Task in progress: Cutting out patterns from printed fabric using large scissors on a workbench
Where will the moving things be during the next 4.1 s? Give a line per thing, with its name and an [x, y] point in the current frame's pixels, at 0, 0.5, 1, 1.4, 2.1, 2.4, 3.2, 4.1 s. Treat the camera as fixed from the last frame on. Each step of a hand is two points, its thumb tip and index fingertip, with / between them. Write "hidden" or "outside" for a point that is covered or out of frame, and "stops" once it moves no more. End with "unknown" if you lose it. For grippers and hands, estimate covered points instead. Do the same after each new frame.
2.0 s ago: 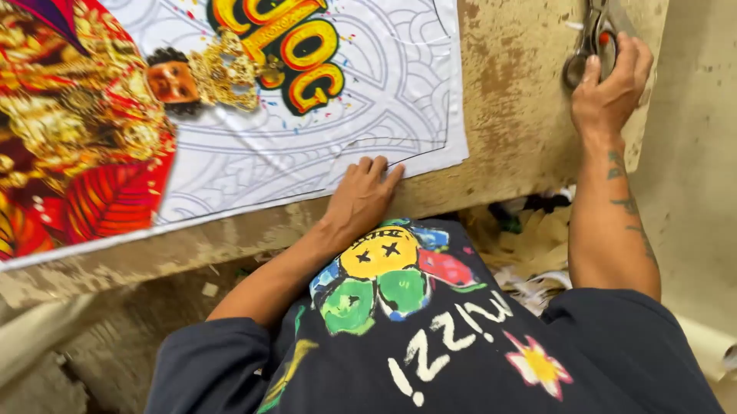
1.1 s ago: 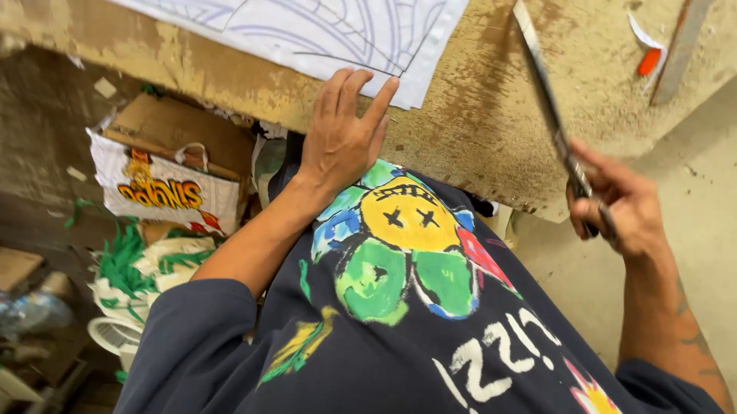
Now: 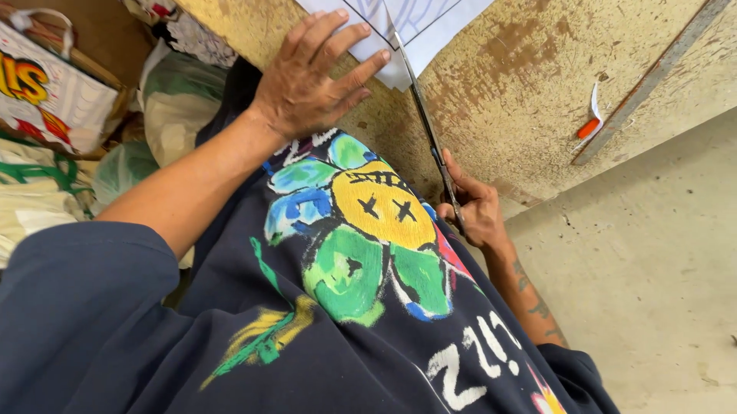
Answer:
large metal scissors: [431, 138] [436, 139] [430, 117] [431, 112] [434, 86] [437, 81] [459, 23] outside
left hand: [371, 86]/[387, 54] [373, 82]/[386, 53] [372, 83]/[385, 52] [373, 82]/[386, 52] [372, 78]/[385, 49] [362, 18]/outside [355, 3]/outside outside
right hand: [443, 212]/[444, 157] [438, 203]/[449, 152] [432, 185]/[441, 136] [436, 182]/[442, 130] [447, 155]/[447, 104] [453, 151]/[450, 99] [492, 88]/[478, 48] outside

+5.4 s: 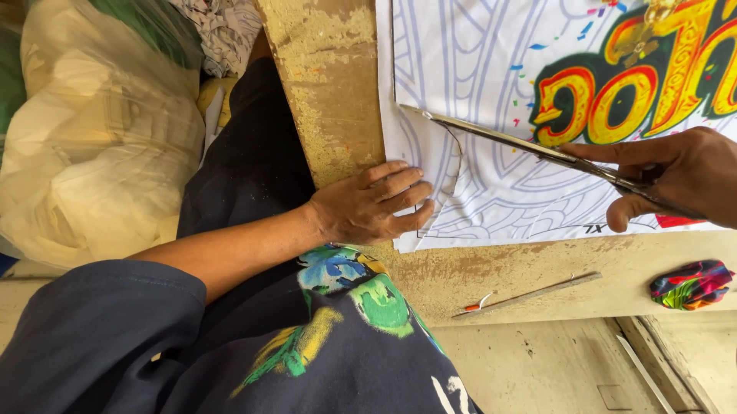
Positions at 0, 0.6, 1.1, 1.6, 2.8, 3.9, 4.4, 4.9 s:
large metal scissors: [576, 163] [447, 234] [422, 188] [410, 168] [401, 100] outside outside outside
curved white fabric offcut: [419, 155] [248, 139] hidden hidden hidden hidden hidden hidden
long narrow white fabric strip: hidden hidden hidden [350, 26] [351, 42] [358, 39] [357, 1] outside
left hand: [423, 205]/[427, 205] [263, 164]/[268, 159] [363, 73]/[361, 74] [402, 52]/[394, 64] [382, 59]/[376, 72] [373, 51]/[358, 67] [341, 2]/[332, 22] unknown
right hand: [602, 224]/[570, 144] [442, 318]/[450, 262] [416, 268]/[422, 192] [411, 254]/[412, 175] [369, 195]/[409, 124] [356, 30]/outside outside outside

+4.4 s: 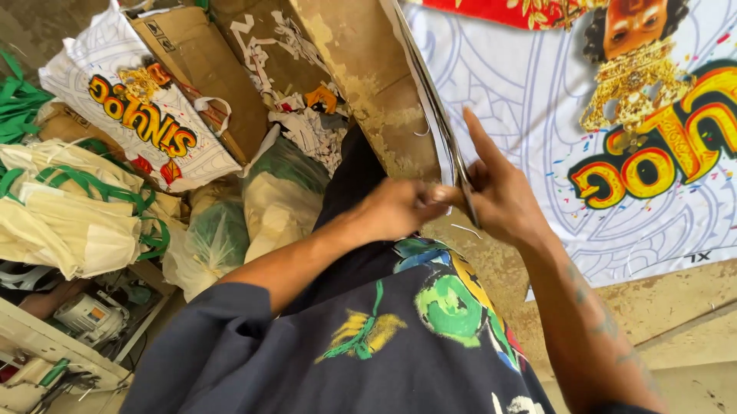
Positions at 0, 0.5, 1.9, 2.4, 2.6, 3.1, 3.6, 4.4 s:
large metal scissors: [451, 144] [440, 99] [394, 3] outside outside outside outside outside
long narrow white fabric strip: [433, 127] [421, 104] stops
left hand: [440, 194]/[435, 195] outside outside outside outside outside outside outside
right hand: [434, 198]/[463, 122] [446, 155]/[452, 102] [375, 59]/outside outside [362, 0]/outside outside outside [147, 17]/outside

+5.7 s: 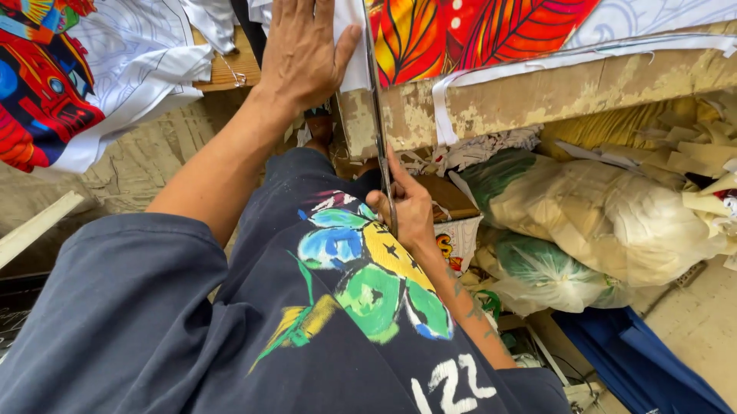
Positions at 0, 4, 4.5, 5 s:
large metal scissors: [381, 144] outside outside outside
right hand: [369, 188]/[390, 142] outside outside outside

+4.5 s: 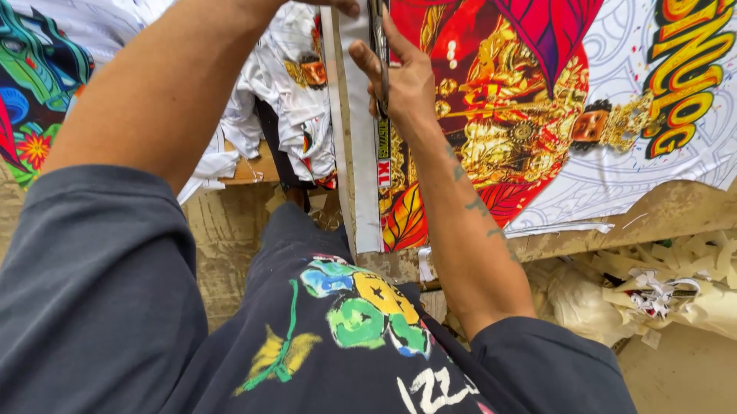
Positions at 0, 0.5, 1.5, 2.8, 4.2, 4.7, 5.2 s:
large metal scissors: [380, 48] [384, 38] [490, 320] [672, 285] [684, 234] [679, 235] [683, 225]
wide white fabric strip: [364, 155] [364, 155] [419, 326] hidden hidden hidden hidden
right hand: [356, 50]/[389, 17] [358, 38]/outside [467, 323]/[493, 326] [647, 311]/[662, 296] [695, 274]/[675, 243] [690, 276]/[673, 248] [689, 260]/[675, 233]

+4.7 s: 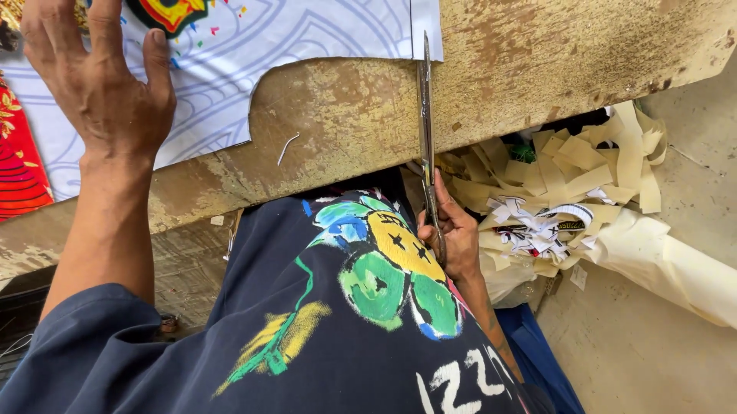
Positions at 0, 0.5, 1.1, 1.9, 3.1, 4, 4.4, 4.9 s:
large metal scissors: [428, 155] [416, 138] [417, 127] [417, 67] [672, 17] outside outside outside
left hand: [152, 22]/outside [325, 69]/[323, 41] [327, 68]/[323, 35] [328, 63]/[321, 29] [411, 11]/[385, 17] outside [402, 21]/outside [399, 22]/outside
right hand: [420, 228]/[438, 175] [402, 202]/[426, 151] [391, 196]/[430, 142] [392, 132]/[430, 76] [665, 130]/[683, 12] outside outside outside

